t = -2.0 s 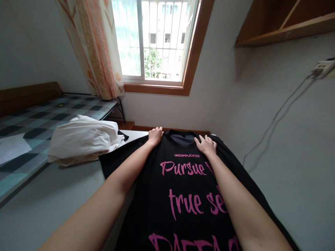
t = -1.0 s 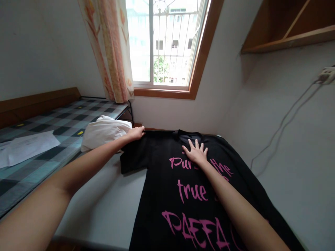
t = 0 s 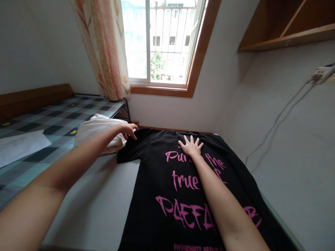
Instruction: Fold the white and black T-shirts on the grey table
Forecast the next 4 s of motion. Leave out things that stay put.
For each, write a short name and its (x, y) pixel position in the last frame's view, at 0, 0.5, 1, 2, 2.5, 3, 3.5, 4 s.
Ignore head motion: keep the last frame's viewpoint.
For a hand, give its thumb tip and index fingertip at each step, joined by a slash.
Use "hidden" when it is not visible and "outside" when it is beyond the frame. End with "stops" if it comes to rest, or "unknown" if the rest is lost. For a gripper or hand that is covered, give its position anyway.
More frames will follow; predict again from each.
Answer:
left hand: (136, 139)/(138, 131) (125, 127)/(126, 124) (161, 147)/(162, 141) (164, 151)/(163, 141) unknown

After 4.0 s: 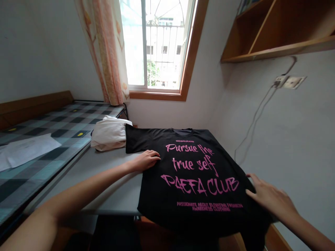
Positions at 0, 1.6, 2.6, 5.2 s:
white T-shirt: (110, 134) (110, 134) (110, 134) (169, 103)
left hand: (156, 162)/(161, 161) (144, 206)/(155, 191) (154, 152)/(153, 144) (149, 55)/(151, 59)
right hand: (245, 188)/(245, 179) (284, 221)/(292, 229) (202, 152)/(204, 147) (203, 150)/(202, 146)

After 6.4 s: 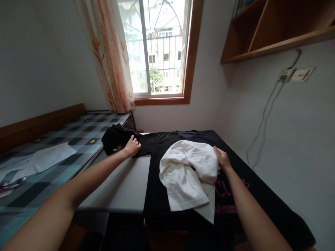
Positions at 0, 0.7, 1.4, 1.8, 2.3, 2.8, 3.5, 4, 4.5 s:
black T-shirt with pink lettering: (225, 185) (213, 177) stops
white T-shirt: (189, 171) (190, 171) (188, 173) (185, 165) (179, 167) stops
left hand: (137, 149)/(139, 149) (178, 159)/(176, 159) (181, 166)/(194, 159) (170, 133)/(172, 140) (146, 148)/(141, 139) (159, 159)/(161, 155) (158, 158)/(159, 148) (149, 150)/(147, 143) (146, 148)/(146, 150)
right hand: (213, 147)/(210, 151) (216, 145)/(217, 150) (217, 144)/(209, 151) (226, 143)/(214, 146) (198, 153)/(199, 157) (174, 147)/(175, 154) (183, 146)/(180, 143) (191, 141)/(188, 135) (191, 140)/(185, 139)

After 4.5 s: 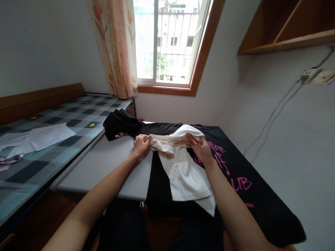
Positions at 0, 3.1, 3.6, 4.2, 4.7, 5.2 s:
white T-shirt: (181, 159) (191, 160) (187, 163) (188, 164) (197, 153) (190, 157)
left hand: (150, 137)/(149, 139) (152, 138)/(153, 135) (167, 132)/(165, 130) (170, 132)/(167, 132) (178, 116)/(175, 119) (174, 122)/(172, 123)

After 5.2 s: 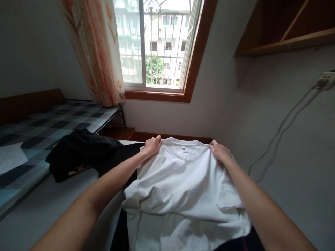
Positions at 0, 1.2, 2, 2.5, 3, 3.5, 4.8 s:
white T-shirt: (183, 194) (183, 193) (187, 198) (184, 204) (186, 194) (190, 188) (177, 201)
left hand: (162, 142)/(160, 142) (166, 151)/(165, 151) (159, 153)/(163, 148) (118, 152)/(119, 152) (107, 156)/(103, 163) (103, 153)/(106, 151) (118, 174)/(122, 174)
right hand: (209, 145)/(210, 147) (223, 206)/(217, 191) unknown

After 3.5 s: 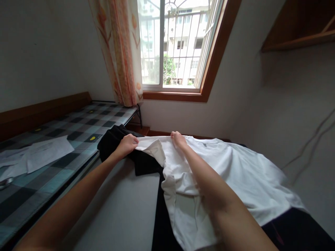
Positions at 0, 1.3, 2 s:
white T-shirt: (217, 181) (206, 191) (206, 187)
left hand: (137, 145)/(139, 144) (153, 163)/(155, 163) (170, 163)/(171, 162)
right hand: (172, 136)/(171, 137) (249, 161)/(250, 159) (249, 154)/(251, 154)

